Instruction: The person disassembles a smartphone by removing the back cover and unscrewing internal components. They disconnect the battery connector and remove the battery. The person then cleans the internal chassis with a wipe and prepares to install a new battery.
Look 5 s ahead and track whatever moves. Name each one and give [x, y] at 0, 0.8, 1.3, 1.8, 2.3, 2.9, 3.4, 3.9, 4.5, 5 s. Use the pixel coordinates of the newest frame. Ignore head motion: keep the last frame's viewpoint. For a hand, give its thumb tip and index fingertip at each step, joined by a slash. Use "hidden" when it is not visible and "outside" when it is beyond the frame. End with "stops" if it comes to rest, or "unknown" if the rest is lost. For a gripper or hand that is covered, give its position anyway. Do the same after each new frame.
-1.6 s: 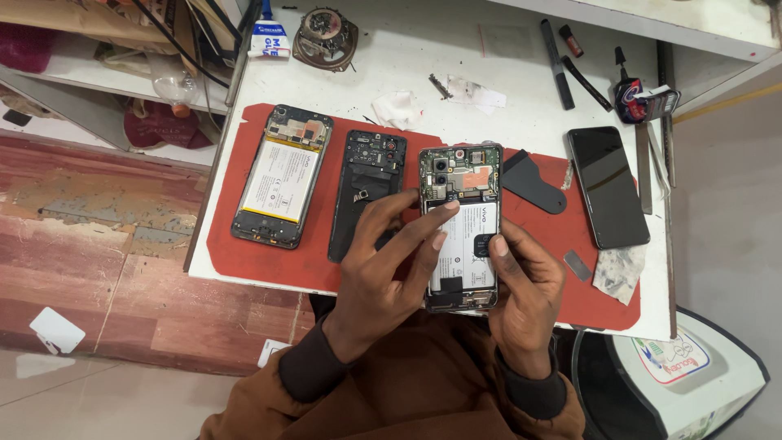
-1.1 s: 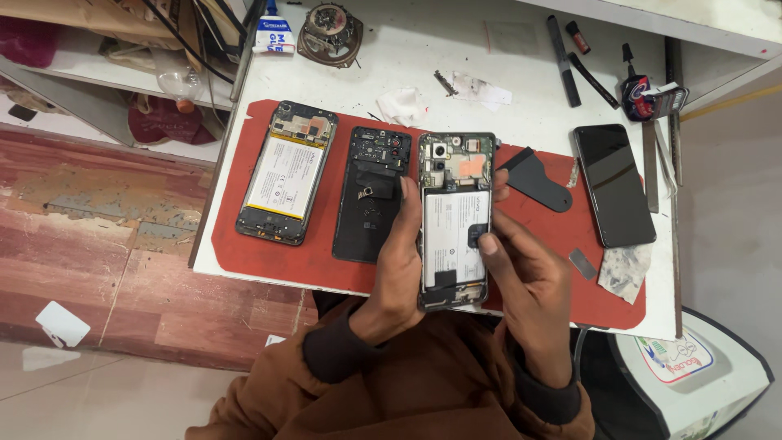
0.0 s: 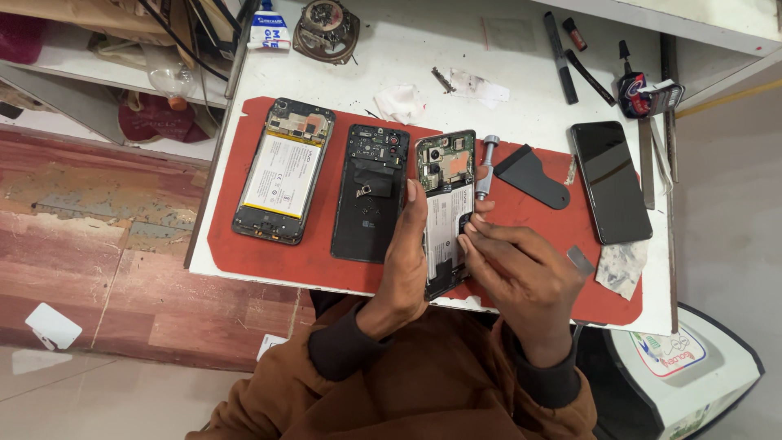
opened rose-gold smartphone with white battery: [447, 214] [445, 218] [451, 223] [465, 228] [454, 226] [447, 221] stops
left hand: [401, 188]/[474, 175] [405, 200]/[470, 175] [423, 228]/[464, 184] [441, 241]/[468, 168] [424, 231]/[465, 197] [417, 220]/[468, 203] [412, 223]/[462, 198] [417, 221]/[463, 194] [474, 234]/[464, 184] [478, 238]/[461, 185]
right hand: [468, 237]/[475, 231] [458, 242]/[472, 235] [467, 252]/[478, 243] [469, 246]/[477, 236] [467, 251]/[481, 230] [470, 250]/[478, 237] [466, 250]/[475, 238] [477, 238]/[481, 234] [492, 234]/[491, 233] [478, 229]/[483, 220]

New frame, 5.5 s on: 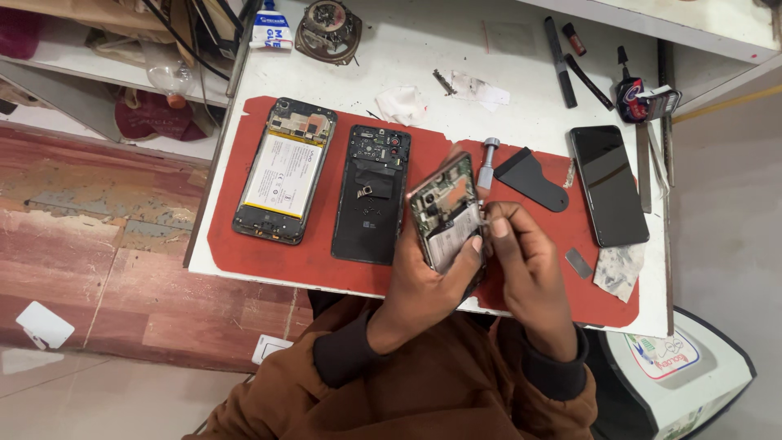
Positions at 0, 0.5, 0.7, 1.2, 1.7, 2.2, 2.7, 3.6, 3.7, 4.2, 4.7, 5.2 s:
opened rose-gold smartphone with white battery: [450, 226] [448, 226] [448, 228] [455, 228] [443, 225] [448, 226] [442, 227] [437, 237] stops
left hand: [478, 242]/[467, 189] [480, 241]/[472, 190] [477, 241]/[468, 192] [480, 246]/[473, 209] [466, 223]/[465, 190] [472, 227]/[471, 193] [468, 223]/[470, 194] [475, 219]/[473, 209] [474, 218]/[469, 211] [469, 217]/[464, 201] [471, 217]/[469, 199] [469, 214]/[466, 194]
right hand: [499, 222]/[482, 225] [521, 220]/[498, 210] [481, 228]/[489, 212] [493, 217]/[487, 218] [482, 249]/[488, 228] [494, 240]/[490, 241] [482, 255]/[489, 243] [529, 249]/[532, 231] [497, 263]/[513, 245] [470, 258]/[475, 251] [475, 258]/[483, 246] [472, 247]/[482, 241]

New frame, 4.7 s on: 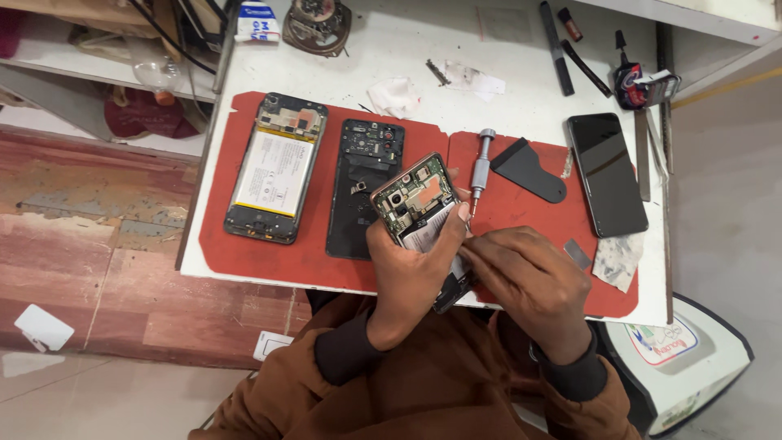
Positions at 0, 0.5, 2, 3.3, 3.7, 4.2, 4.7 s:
opened rose-gold smartphone with white battery: [425, 230] [426, 227] [437, 231] [442, 226] [449, 215] [431, 222] [443, 223]
left hand: [465, 209]/[463, 191] [463, 206]/[460, 185] [473, 209]/[469, 198] [482, 218]/[478, 181] [497, 226]/[482, 161] [481, 215]/[483, 197] [486, 224]/[491, 200]
right hand: [470, 250]/[478, 238] [467, 240]/[477, 233] [488, 228]/[495, 227] [486, 226]/[490, 231] [485, 218]/[491, 217] [477, 236]/[486, 231] [476, 235]/[485, 228]

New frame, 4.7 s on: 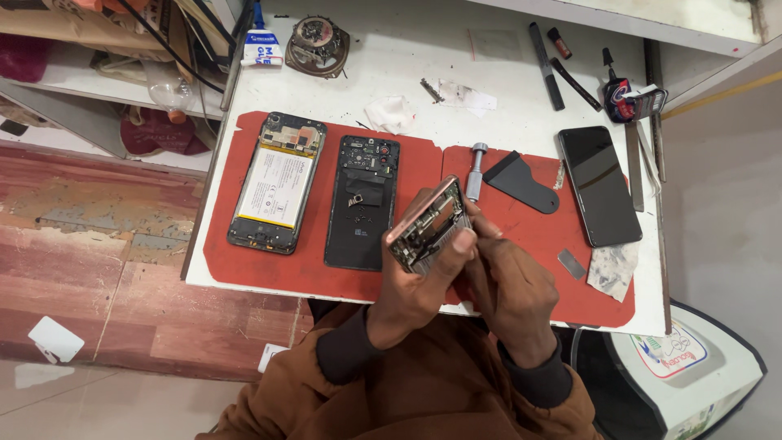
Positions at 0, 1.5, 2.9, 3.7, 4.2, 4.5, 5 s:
opened rose-gold smartphone with white battery: [431, 233] [441, 241] [476, 240] [469, 225] [473, 259] [488, 295] [456, 245]
left hand: [471, 234]/[476, 211] [383, 257]/[474, 207] [423, 274]/[507, 231] [419, 226]/[500, 195] [432, 267]/[503, 234] [452, 302]/[518, 264] [420, 257]/[484, 208]
right hand: [468, 244]/[476, 238] [472, 249]/[484, 254] [484, 248]/[493, 218] [474, 237]/[494, 232] [479, 268]/[503, 254] [499, 288]/[512, 275] [481, 289]/[519, 262]

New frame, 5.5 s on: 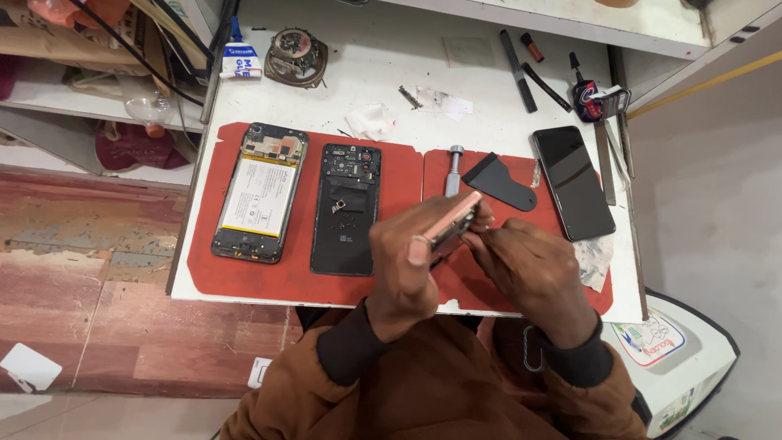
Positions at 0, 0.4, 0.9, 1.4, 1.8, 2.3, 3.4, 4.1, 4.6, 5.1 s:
opened rose-gold smartphone with white battery: [450, 229] [475, 274] [489, 285] [502, 289] [496, 248] [452, 223] [419, 213] [433, 219] [428, 223] [432, 226]
left hand: [416, 234]/[475, 203] [448, 283]/[499, 242] [470, 295]/[508, 249] [481, 297]/[519, 255] [475, 249]/[517, 227] [413, 178]/[489, 182] [337, 158]/[437, 178] [374, 182]/[467, 180] [369, 194]/[457, 188] [392, 228]/[466, 202]
right hand: [471, 241]/[482, 236] [492, 275]/[498, 260] [507, 289]/[506, 269] [501, 296]/[507, 283] [495, 261]/[512, 259] [477, 228]/[487, 227] [480, 222]/[472, 220] [448, 233]/[477, 207] [461, 228]/[475, 221] [464, 226]/[479, 234]

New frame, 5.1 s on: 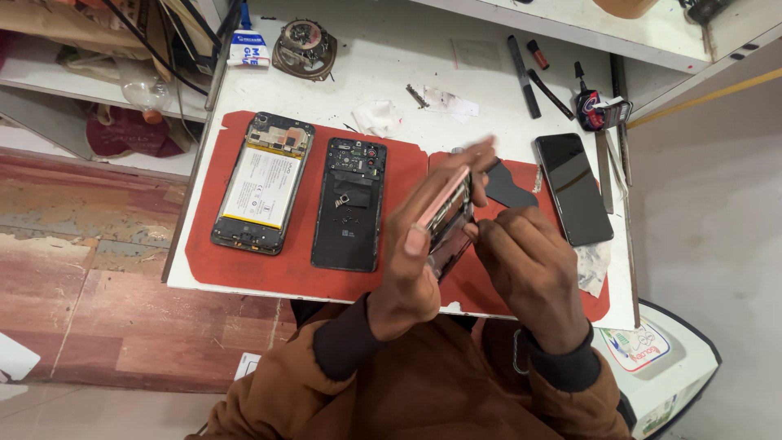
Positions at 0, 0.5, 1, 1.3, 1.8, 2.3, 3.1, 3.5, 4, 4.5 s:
opened rose-gold smartphone with white battery: [446, 225] [451, 227] [458, 244] [457, 251] [462, 244] [468, 251] [447, 265] [451, 277] [455, 276] [458, 283]
left hand: [411, 225]/[477, 204] [408, 236]/[484, 197] [407, 244]/[489, 229] [400, 242]/[490, 237] [440, 284]/[498, 217] [447, 303]/[496, 217] [389, 291]/[489, 251] [405, 302]/[496, 257] [408, 304]/[498, 253] [422, 308]/[504, 257]
right hand: [470, 227]/[485, 235] [483, 235]/[485, 229] [491, 253]/[501, 254] [492, 253]/[502, 255] [481, 231]/[491, 227] [489, 249]/[501, 249] [493, 276]/[503, 275] [495, 281]/[509, 281] [497, 284]/[510, 281] [499, 286]/[513, 290]

